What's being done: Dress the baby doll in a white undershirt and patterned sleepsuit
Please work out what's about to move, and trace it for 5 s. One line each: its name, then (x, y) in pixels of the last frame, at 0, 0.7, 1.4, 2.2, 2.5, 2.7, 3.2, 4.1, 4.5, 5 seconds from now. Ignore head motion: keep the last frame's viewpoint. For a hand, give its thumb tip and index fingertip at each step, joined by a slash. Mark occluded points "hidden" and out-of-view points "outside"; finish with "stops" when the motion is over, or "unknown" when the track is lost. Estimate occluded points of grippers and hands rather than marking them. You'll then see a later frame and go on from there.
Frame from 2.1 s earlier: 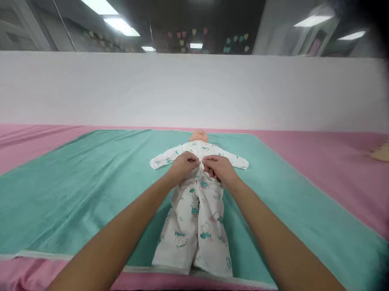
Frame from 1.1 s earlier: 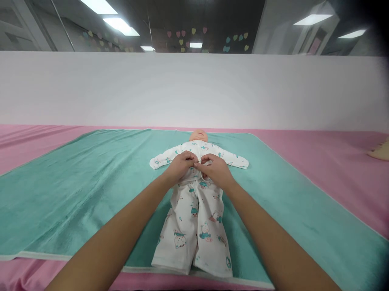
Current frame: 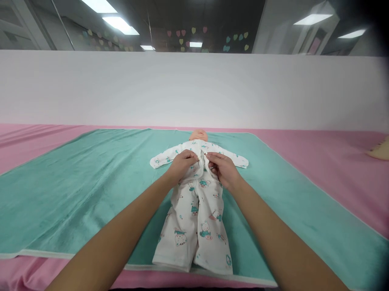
left hand: (197, 159)/(196, 162) (198, 159)/(197, 162) (199, 160)/(197, 164) (168, 153)/(165, 150) (156, 154)/(152, 157) (158, 155)/(154, 153) (157, 159)/(156, 157) (141, 153)/(143, 151) (147, 156)/(149, 150) (181, 186)/(182, 177)
right hand: (208, 156)/(206, 156) (204, 159)/(202, 158) (203, 161)/(201, 160) (229, 155)/(232, 152) (242, 158)/(248, 162) (242, 158)/(250, 163) (245, 158)/(247, 164) (258, 156)/(257, 161) (243, 157)/(242, 153) (207, 185)/(216, 182)

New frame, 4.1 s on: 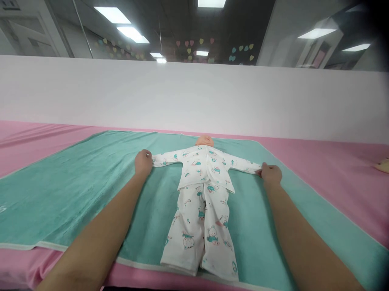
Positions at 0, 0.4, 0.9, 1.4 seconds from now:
left hand: (149, 156)/(151, 154) (155, 159)/(157, 154) (189, 190)/(189, 181) (181, 186)/(182, 188)
right hand: (263, 164)/(261, 169) (248, 164)/(247, 160) (213, 190)/(223, 188) (222, 183)/(228, 189)

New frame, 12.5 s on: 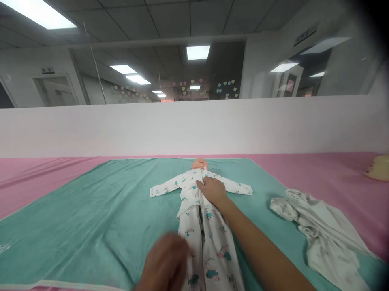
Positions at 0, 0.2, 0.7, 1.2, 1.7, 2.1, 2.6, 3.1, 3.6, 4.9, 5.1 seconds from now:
left hand: (189, 237)/(195, 220) (196, 186)/(198, 180) (199, 184)/(205, 176) (198, 183)/(204, 179) (198, 184)/(207, 177) (197, 183)/(203, 181) (196, 185)/(204, 183) (200, 186)/(201, 187) (197, 186)/(201, 187) (197, 185)/(198, 189) (197, 185)/(197, 189)
right hand: (199, 180)/(205, 187) (203, 178)/(206, 184) (208, 176)/(209, 183) (207, 179)/(208, 183) (208, 180)/(210, 183) (215, 179)/(218, 185) (199, 193)/(207, 194) (197, 196)/(203, 193) (201, 190)/(204, 190) (203, 187)/(202, 188) (203, 187)/(203, 188)

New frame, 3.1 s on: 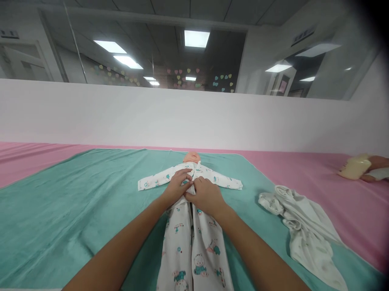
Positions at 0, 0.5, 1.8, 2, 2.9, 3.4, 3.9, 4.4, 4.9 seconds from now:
right hand: (189, 191)/(195, 188) (193, 185)/(196, 186) (195, 183)/(194, 183) (195, 182)/(194, 183) (196, 182)/(195, 183) (196, 182)/(195, 183) (196, 182)/(195, 183) (195, 182)/(194, 183) (193, 179)/(197, 185)

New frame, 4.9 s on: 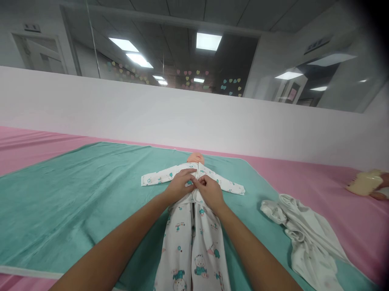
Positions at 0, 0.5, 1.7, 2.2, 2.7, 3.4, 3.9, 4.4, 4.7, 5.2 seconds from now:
baby doll in patterned clothes: (193, 203) (193, 203) (193, 203) (193, 203) (190, 200) (189, 200) (199, 201) (206, 199) (194, 202) (197, 202)
white patterned sleepsuit top: (194, 182) (195, 182) (196, 182) (194, 181) (191, 181) (187, 182) (182, 184) (185, 183) (177, 186) (198, 182)
left hand: (196, 185)/(197, 184) (198, 187)/(200, 183) (192, 180)/(190, 180) (149, 169)/(148, 171) (173, 178)/(167, 172) (171, 176)/(164, 176) (171, 177)/(163, 176) (161, 174)/(157, 177) (148, 169)/(152, 170) (154, 174)/(157, 172)
right hand: (196, 179)/(199, 186) (201, 180)/(201, 185) (207, 180)/(208, 184) (242, 183)/(242, 188) (194, 175)/(195, 168) (177, 179)/(177, 168) (190, 169)/(188, 163) (197, 162)/(197, 155) (183, 173)/(183, 167) (155, 190)/(152, 179)

